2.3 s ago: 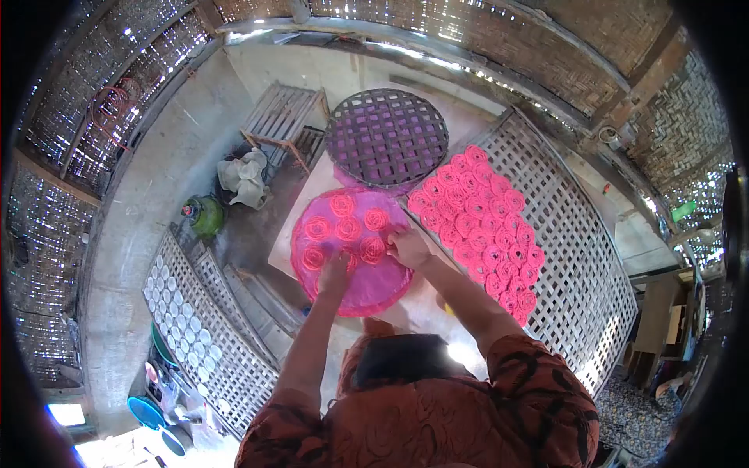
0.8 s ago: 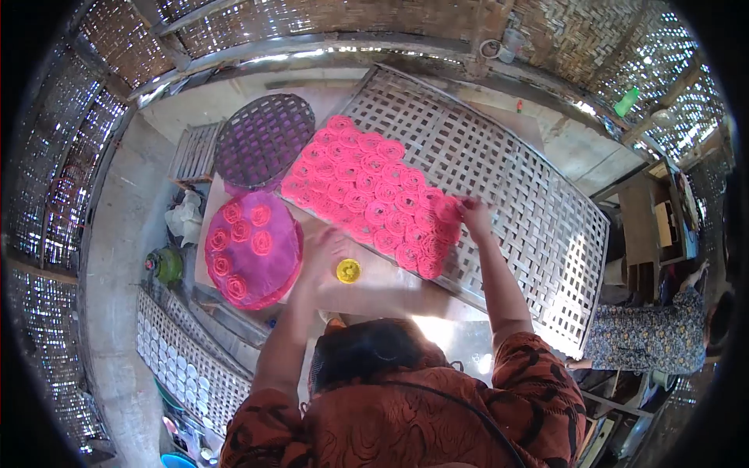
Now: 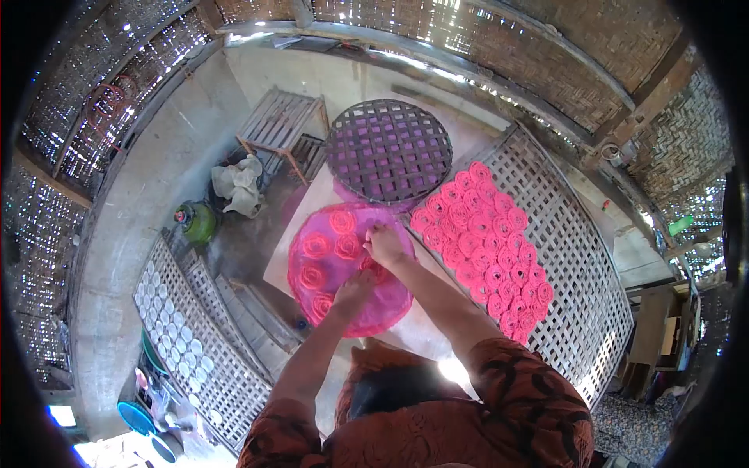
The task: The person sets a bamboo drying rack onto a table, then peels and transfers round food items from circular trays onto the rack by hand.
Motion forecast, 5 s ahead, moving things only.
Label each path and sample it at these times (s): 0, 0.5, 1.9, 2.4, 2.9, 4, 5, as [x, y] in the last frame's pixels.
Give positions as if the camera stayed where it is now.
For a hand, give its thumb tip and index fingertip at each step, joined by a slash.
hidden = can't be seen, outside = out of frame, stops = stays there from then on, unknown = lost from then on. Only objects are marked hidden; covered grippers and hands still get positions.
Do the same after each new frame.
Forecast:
pink spiral cracker: [374, 235] [503, 194] stops
left hand: [370, 288]/[371, 282] [379, 264]/[379, 264] [398, 433]/[395, 423] [376, 430]/[370, 420] [365, 402]/[369, 404] [384, 409]/[389, 401] [465, 425]/[463, 421]
right hand: [364, 243]/[369, 238] [499, 186]/[499, 185] [504, 322]/[498, 321] [489, 435]/[484, 433] [484, 439]/[487, 429] [470, 433]/[474, 425] [489, 462]/[496, 464]

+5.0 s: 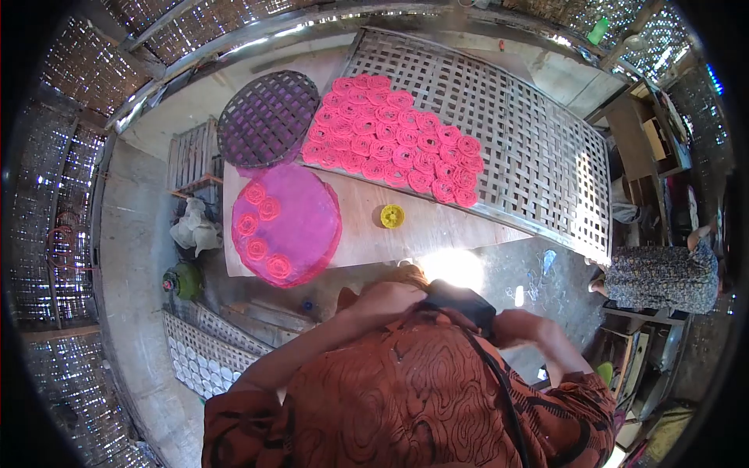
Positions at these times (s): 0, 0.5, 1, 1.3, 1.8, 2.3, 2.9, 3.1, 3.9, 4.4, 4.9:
left hand: [417, 300]/[416, 297] [446, 311]/[440, 319] [325, 362]/[323, 354] [317, 381]/[320, 379] [247, 269]/[242, 266] [249, 254]/[240, 252] [495, 288]/[522, 277] [513, 308]/[524, 298] [537, 301]/[545, 293] [510, 327]/[517, 324] [493, 315]/[500, 312]
right hand: [487, 334]/[500, 334] [499, 375]/[506, 376] [523, 372]/[498, 372] [394, 286]/[388, 282] [328, 203]/[333, 199] [356, 203]/[363, 200] [502, 326]/[490, 322] [506, 335]/[497, 334] [74, 156]/[67, 137] [210, 245]/[233, 230] [121, 250]/[125, 237]

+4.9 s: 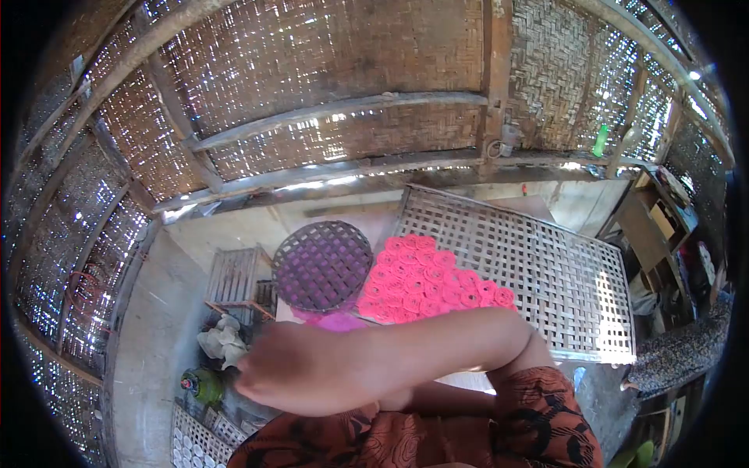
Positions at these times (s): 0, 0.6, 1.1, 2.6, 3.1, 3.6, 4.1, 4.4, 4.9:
left hand: [535, 429]/[541, 425] [511, 430]/[517, 426] [500, 421]/[504, 417] [503, 441]/[511, 444] [544, 404]/[563, 385] [517, 410]/[525, 402] [535, 417]/[541, 413] [535, 412]/[544, 407] [528, 400]/[530, 394]
right hand: [272, 393]/[274, 383] [289, 413]/[283, 403] [504, 451]/[485, 443] [549, 422]/[550, 418] [555, 413]/[556, 412] [525, 451]/[522, 447] [524, 442]/[519, 433] [528, 448]/[519, 445] outside

